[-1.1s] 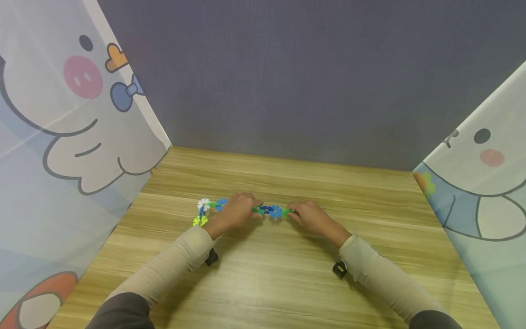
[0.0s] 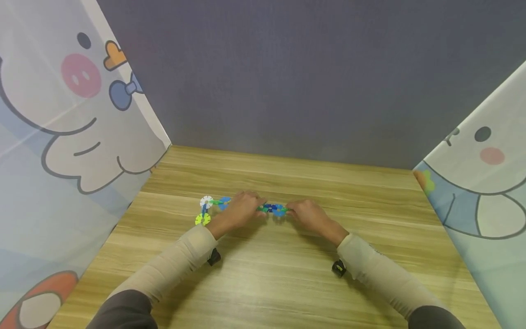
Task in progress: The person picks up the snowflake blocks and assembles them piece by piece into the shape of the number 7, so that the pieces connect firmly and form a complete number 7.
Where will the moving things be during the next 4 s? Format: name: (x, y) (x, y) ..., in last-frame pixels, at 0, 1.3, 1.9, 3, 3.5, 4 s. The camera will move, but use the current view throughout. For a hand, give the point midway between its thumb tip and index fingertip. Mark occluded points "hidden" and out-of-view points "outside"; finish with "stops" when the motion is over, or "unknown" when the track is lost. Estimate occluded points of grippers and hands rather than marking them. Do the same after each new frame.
multicolored snowflake block assembly: (261, 208) (265, 190) (275, 191) (296, 194) (297, 201) (296, 204)
left hand: (266, 211) (233, 186) (234, 185) (272, 168) (279, 172) (280, 174)
right hand: (287, 216) (306, 213) (317, 218) (304, 242) (292, 246) (289, 248)

